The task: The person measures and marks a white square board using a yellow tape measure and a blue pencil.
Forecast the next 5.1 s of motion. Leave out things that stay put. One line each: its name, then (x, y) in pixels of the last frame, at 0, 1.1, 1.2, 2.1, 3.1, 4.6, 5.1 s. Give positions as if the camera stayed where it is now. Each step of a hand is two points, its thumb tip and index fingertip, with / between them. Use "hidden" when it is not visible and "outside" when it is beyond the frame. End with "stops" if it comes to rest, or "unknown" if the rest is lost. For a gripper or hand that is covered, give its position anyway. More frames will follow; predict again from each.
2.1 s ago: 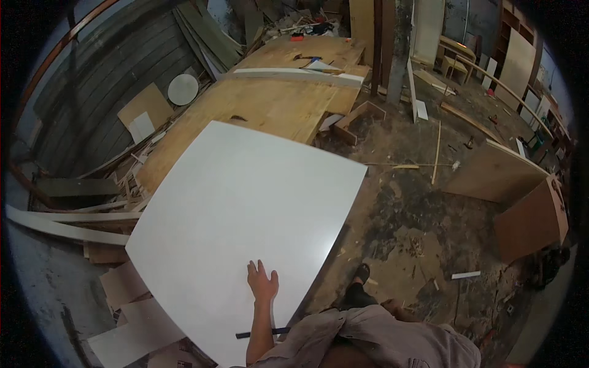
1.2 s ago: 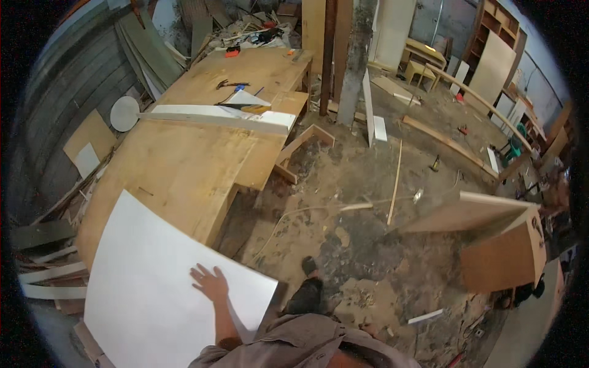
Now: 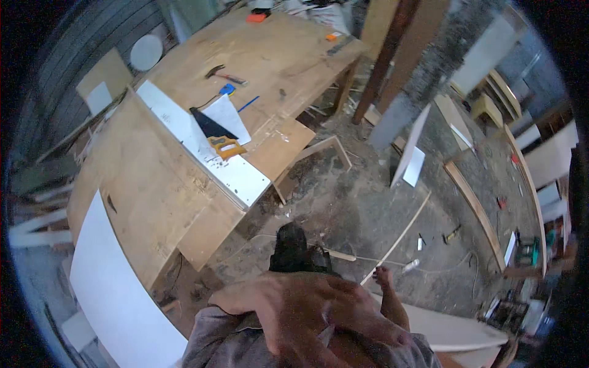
blue and yellow tape measure: (227, 89) (227, 89) (227, 89) (227, 89) (223, 86) (315, 318) outside
blue pencil: (248, 103) (248, 103) (248, 103) (247, 111) hidden (305, 316) outside
hand saw with yellow handle: (217, 134) (223, 130) (224, 128) (237, 125) (237, 125) hidden hidden
left hand: (333, 339)/(349, 321) (232, 137)/(226, 141) (233, 137)/(228, 141) (318, 196)/(315, 203) (339, 203)/(342, 205) (315, 308)/(306, 318) (272, 367)/(270, 360)
right hand: (375, 266)/(374, 268) (371, 148)/(368, 152) (356, 141)/(354, 143) (251, 113)/(249, 111) (221, 95)/(218, 90) (311, 310)/(312, 312) (275, 363)/(272, 358)

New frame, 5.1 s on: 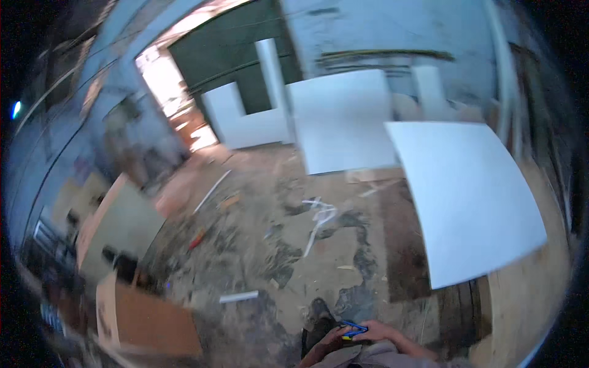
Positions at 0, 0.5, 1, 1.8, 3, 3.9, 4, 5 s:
blue and yellow tape measure: (347, 336) (312, 260) (329, 208) (352, 142) (449, 159) (466, 179) (470, 176) (488, 171)
blue pencil: (354, 328) (329, 237) (350, 171) (392, 144) (412, 190) (421, 198) (422, 202) (438, 210)
left hand: (350, 329)/(353, 326) (320, 262)/(324, 265) (325, 236)/(328, 238) (346, 161)/(345, 165) (442, 171)/(442, 174) (459, 192)/(459, 194) (460, 196)/(460, 196) (487, 192)/(484, 189)
right hand: (354, 339)/(355, 332) (326, 262)/(326, 253) (351, 195)/(352, 193) (388, 167)/(389, 173) (400, 202)/(397, 207) (408, 207)/(407, 213) (409, 212)/(407, 219) (422, 222)/(421, 226)

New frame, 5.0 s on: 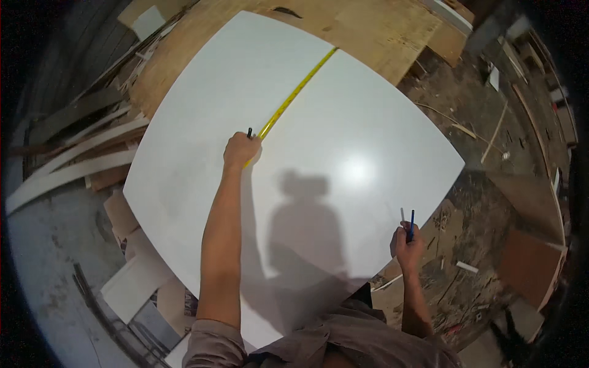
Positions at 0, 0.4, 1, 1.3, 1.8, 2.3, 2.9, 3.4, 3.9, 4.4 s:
blue and yellow tape measure: (250, 155) (224, 189) (222, 181) (223, 180) (221, 181) (223, 180) (224, 179) (226, 177) (255, 212) (233, 208)
blue pencil: (411, 225) (374, 161) (264, 133) (233, 120) (225, 134) (225, 132) (228, 132) (232, 133) (360, 177) (401, 294)
left hand: (258, 139)/(249, 146) (229, 184)/(224, 192) (224, 178)/(218, 186) (224, 176)/(219, 186) (223, 177)/(218, 185) (225, 178)/(220, 183) (226, 177)/(220, 182) (228, 174)/(224, 181) (260, 206)/(256, 209) (239, 213)/(233, 206)
right hand: (403, 228)/(403, 224) (375, 152)/(356, 167) (247, 140)/(243, 137) (230, 140)/(233, 143) (225, 152)/(229, 156) (227, 152)/(229, 154) (228, 152)/(231, 153) (231, 152)/(234, 154) (346, 164)/(341, 153) (401, 284)/(408, 277)

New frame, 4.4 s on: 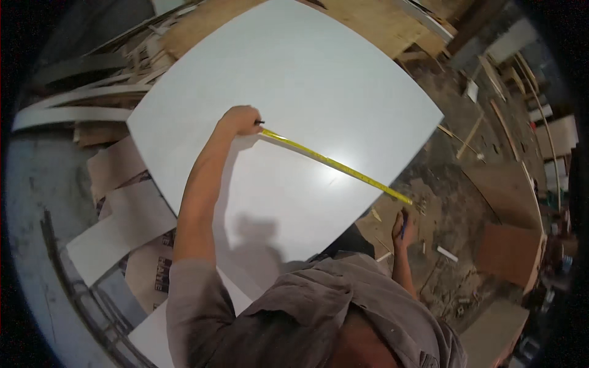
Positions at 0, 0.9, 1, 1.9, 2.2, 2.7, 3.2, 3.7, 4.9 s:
blue and yellow tape measure: (252, 127) (251, 78) stops
blue pencil: (404, 225) (389, 223) (390, 223) (391, 220) (388, 222) (386, 222) (350, 119) (300, 129) (296, 97)
left hand: (258, 130)/(252, 127) (252, 90)/(245, 84) (253, 90)/(245, 84) (252, 91)/(248, 83) (253, 91)/(248, 84) (252, 92)/(247, 84) (250, 92)/(246, 85) (252, 91)/(248, 84) (253, 89)/(252, 81)
right hand: (403, 214)/(407, 209) (385, 204)/(380, 207) (384, 205)/(381, 207) (380, 207)/(384, 209) (378, 208)/(382, 209) (377, 209)/(382, 208) (322, 117)/(320, 116) (285, 121)/(279, 113) (273, 96)/(278, 97)

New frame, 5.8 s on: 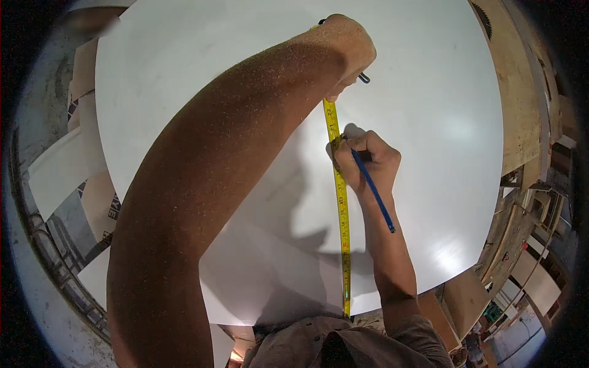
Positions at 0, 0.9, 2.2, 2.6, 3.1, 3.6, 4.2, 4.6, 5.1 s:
blue and yellow tape measure: (328, 69) (315, 77) (253, 243) (283, 157) (293, 170) (324, 176) (327, 176) (331, 185) (344, 197)
blue pencil: (370, 186) (407, 173) (404, 252) (408, 254) (400, 262) (410, 263) (422, 225) (390, 144) (350, 55)
left hand: (323, 92)/(331, 74) (310, 96)/(313, 71) (251, 223)/(251, 221) (280, 132)/(272, 134) (298, 142)/(288, 145) (321, 150)/(314, 149) (319, 150)/(312, 145) (328, 154)/(321, 151) (341, 165)/(331, 162)
right hand: (338, 145)/(347, 153) (385, 124)/(386, 132) (404, 238)/(403, 229) (399, 237)/(399, 232) (390, 250)/(391, 244) (396, 247)/(395, 242) (399, 201)/(398, 191) (365, 128)/(360, 120) (320, 82)/(323, 91)

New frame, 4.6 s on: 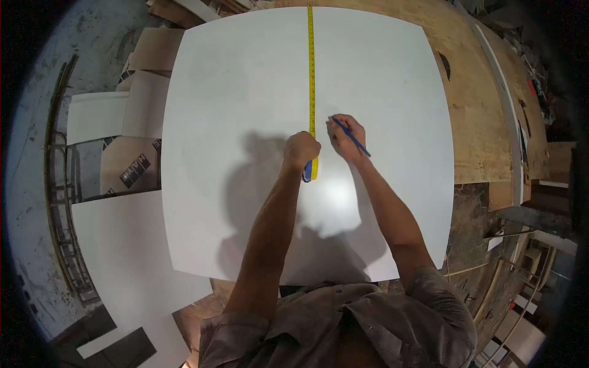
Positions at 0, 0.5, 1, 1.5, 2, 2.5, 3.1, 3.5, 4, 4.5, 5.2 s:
blue and yellow tape measure: (311, 169) (317, 171) (323, 171) (322, 172) (322, 172) (320, 172) (318, 170) (311, 157) (289, 213) (276, 283) (187, 294)
blue pencil: (351, 136) (331, 81) (328, 83) (326, 84) (325, 85) (324, 86) (373, 120) (404, 226) (399, 217) (378, 227) (268, 231)
left hand: (312, 144)/(308, 145) (317, 146)/(312, 147) (320, 150)/(317, 148) (320, 147)/(315, 148) (320, 147)/(314, 148) (319, 147)/(314, 148) (315, 143)/(312, 146) (308, 129)/(312, 138) (285, 187)/(291, 192) (266, 262)/(272, 263) (181, 280)/(185, 282)
right hand: (334, 122)/(332, 120) (312, 93)/(313, 101) (309, 96)/(312, 102) (309, 99)/(310, 102) (309, 99)/(309, 102) (309, 100)/(308, 103) (347, 115)/(345, 121) (397, 209)/(394, 203) (398, 205)/(396, 200) (380, 214)/(380, 208) (268, 225)/(269, 212)

